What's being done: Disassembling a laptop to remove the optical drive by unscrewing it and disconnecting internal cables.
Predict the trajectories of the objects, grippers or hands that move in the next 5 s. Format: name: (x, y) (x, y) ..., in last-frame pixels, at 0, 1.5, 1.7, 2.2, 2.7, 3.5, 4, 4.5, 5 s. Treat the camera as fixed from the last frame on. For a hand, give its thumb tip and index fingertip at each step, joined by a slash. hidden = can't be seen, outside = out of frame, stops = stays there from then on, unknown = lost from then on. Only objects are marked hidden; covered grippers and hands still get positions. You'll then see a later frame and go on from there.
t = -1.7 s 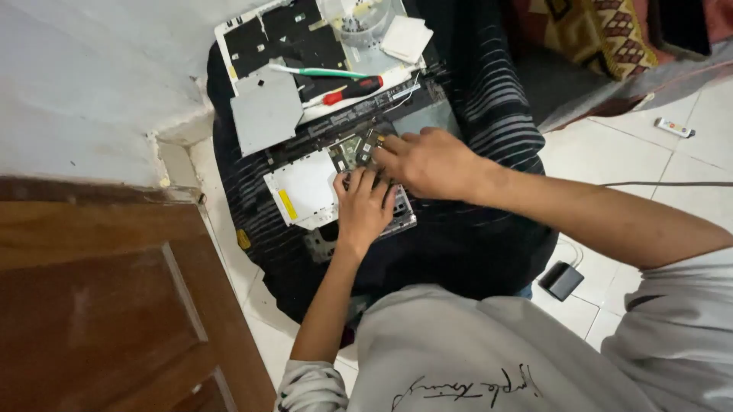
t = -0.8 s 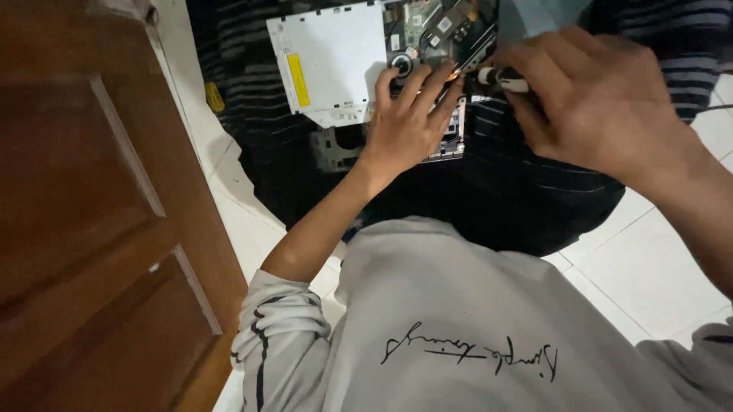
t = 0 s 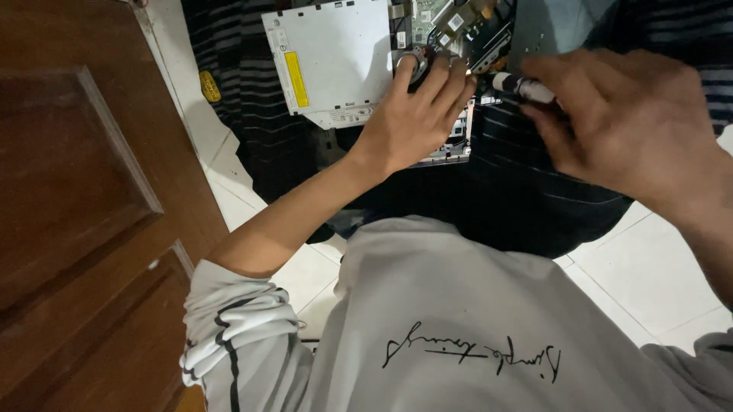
black and white screwdriver: (527, 88) (605, 87) (609, 85) (615, 91) (618, 95) (692, 76) (682, 77) (681, 76) (653, 93)
left hand: (446, 105)/(471, 72) (460, 109)/(489, 69) (470, 113)/(487, 69) (489, 111)/(491, 32) (495, 104)/(510, 4) (509, 79)/(514, 40) (508, 102)/(517, 37) (508, 98)/(508, 47) (478, 115)/(473, 86)
right hand: (529, 99)/(532, 67) (602, 93)/(653, 59) (606, 94)/(659, 59) (611, 98)/(663, 66) (611, 100)/(660, 72) (685, 83)/(731, 72) (676, 81)/(710, 80) (677, 82)/(711, 80) (654, 98)/(697, 91)

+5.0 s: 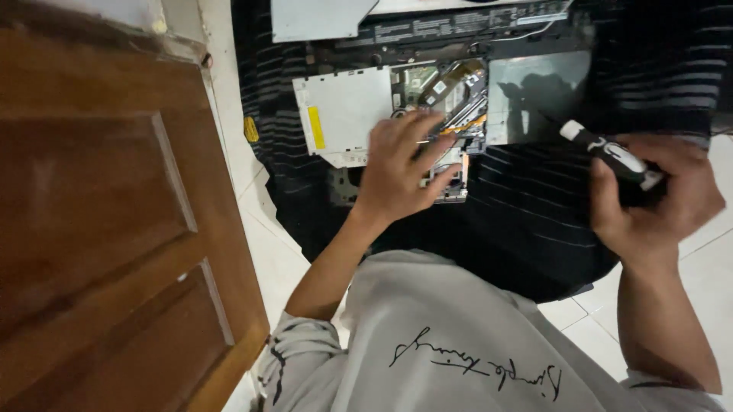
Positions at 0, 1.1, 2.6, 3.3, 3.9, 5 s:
black and white screwdriver: (602, 150) (574, 106) (573, 108) (501, 130) (459, 140) (455, 144)
left hand: (463, 162)/(453, 138) (303, 121)/(304, 122) (416, 128)/(402, 113) (405, 132)/(396, 111) (409, 124)/(402, 105) (418, 133)/(409, 119)
right hand: (603, 155)/(638, 150) (607, 60)/(586, 85) (546, 102)/(561, 110) (483, 139)/(498, 114) (458, 159)/(471, 95) (453, 158)/(453, 122)

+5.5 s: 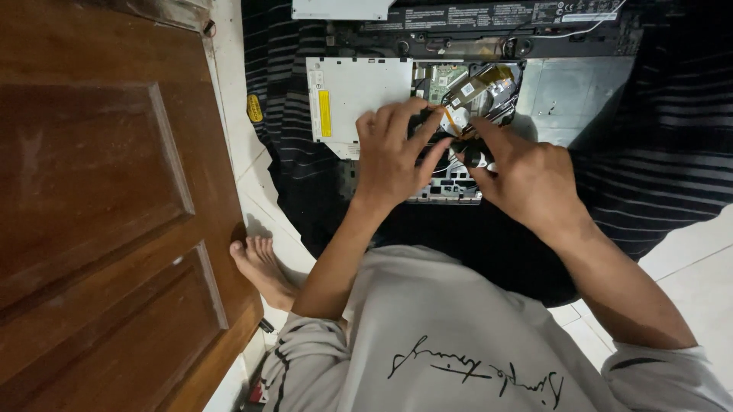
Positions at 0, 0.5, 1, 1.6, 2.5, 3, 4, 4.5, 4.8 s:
black and white screwdriver: (476, 157) hidden hidden (673, 187) (661, 229) (595, 256) (551, 290) (561, 269) (563, 256)
left hand: (449, 135)/(444, 114) (449, 136)/(445, 114) (454, 133)/(445, 112) (512, 143)/(508, 131) (547, 130)/(547, 137) (519, 189)/(525, 171) (500, 208)/(495, 180) (485, 211)/(480, 187) (484, 212)/(480, 190)
right hand: (472, 167)/(470, 123) (472, 179)/(456, 133) (562, 132)/(544, 124) (649, 173)/(681, 165) (655, 218)/(665, 217) (580, 253)/(597, 243) (528, 289)/(553, 286) (539, 273)/(576, 267) (549, 259)/(581, 252)

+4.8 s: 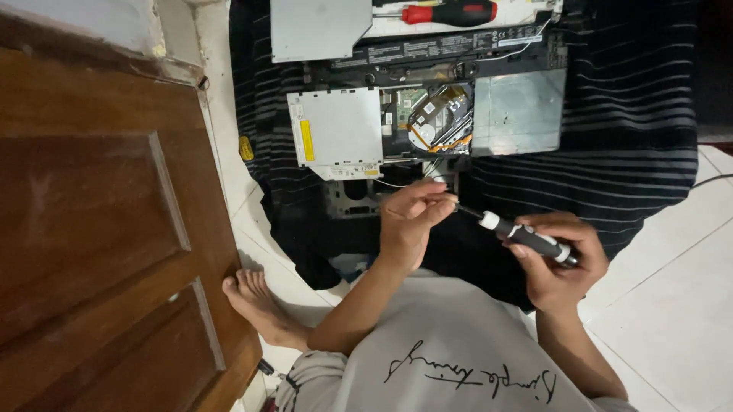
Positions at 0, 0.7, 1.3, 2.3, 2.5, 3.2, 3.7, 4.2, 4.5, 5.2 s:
black and white screwdriver: (525, 237) (516, 239) (512, 248) (466, 244) (469, 247) (450, 235) (465, 197) (505, 133) (473, 137) (515, 112)
silver optical drive with yellow label: (381, 127) (381, 127) (381, 127) (381, 127) (381, 127) (381, 127) (381, 127) (381, 127) (383, 114) (382, 112)
left hand: (451, 207)/(444, 188) (454, 211)/(457, 201) (455, 226)/(454, 220) (442, 193)/(433, 200) (443, 193)/(436, 197) (412, 185)/(413, 185) (398, 177)/(401, 176) (417, 138)/(411, 120) (427, 139)/(420, 113) (433, 124)/(416, 115)
right hand: (513, 241)/(540, 232) (504, 245)/(538, 234) (519, 252)/(521, 235) outside (703, 269)/(714, 253) (450, 249)/(461, 215) (465, 212)/(485, 188) (496, 138)/(526, 132) (470, 146)/(488, 133) (507, 114)/(539, 104)

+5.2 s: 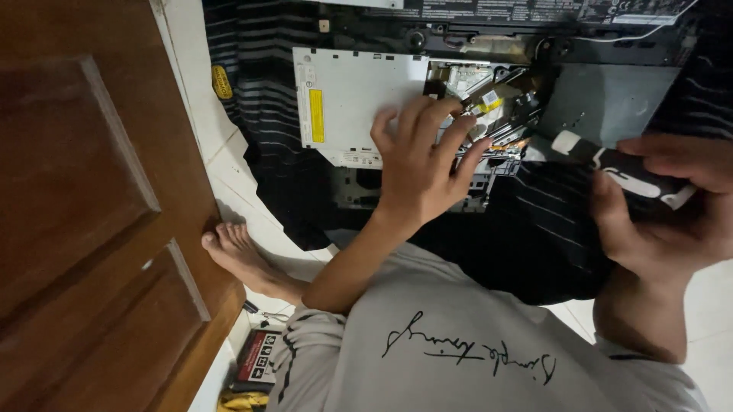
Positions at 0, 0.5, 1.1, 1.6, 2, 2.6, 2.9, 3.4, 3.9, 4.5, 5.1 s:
black and white screwdriver: (614, 167) (588, 163) (555, 165) (529, 154) (527, 154) (525, 152) (523, 152) (522, 154) (583, 173) (613, 224) (590, 268)
left hand: (489, 138)/(470, 125) (485, 133)/(476, 111) (480, 137)/(471, 107) (468, 125)/(470, 106) (468, 124)/(468, 103) (468, 123)/(468, 103) (468, 123)/(467, 104) (466, 124)/(466, 105) (477, 140)/(467, 129) (476, 214)/(465, 202) (479, 260)/(479, 254)
right hand: (602, 166)/(655, 168) (577, 161)/(622, 154) (543, 170)/(579, 158) (509, 163)/(544, 145) (511, 160)/(543, 146) (511, 156)/(541, 144) (508, 158)/(539, 145) (503, 161)/(536, 150) (570, 173)/(619, 166) (607, 233)/(659, 220) (577, 268)/(617, 259)

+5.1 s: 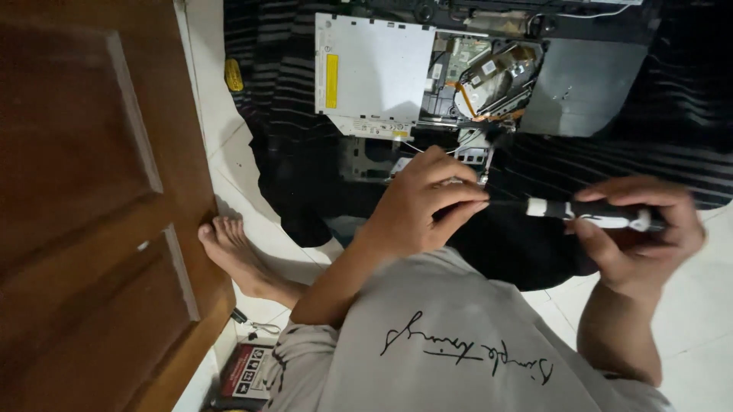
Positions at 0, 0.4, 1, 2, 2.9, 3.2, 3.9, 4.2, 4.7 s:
black and white screwdriver: (590, 214) (548, 238) (556, 245) (557, 249) (578, 136) (539, 111) (524, 99) (522, 100) (511, 100)
left hand: (487, 204)/(487, 195) (484, 226)/(487, 220) (506, 246)/(508, 239) (519, 266)/(517, 253) (474, 97)/(474, 72) stops
right hand: (577, 216)/(614, 201) (557, 234)/(571, 232) (569, 242)/(566, 229) (561, 253)/(568, 231) (559, 139)/(609, 127) (529, 119)/(562, 105) (511, 104)/(539, 89) (509, 104)/(537, 90) (504, 109)/(519, 83)

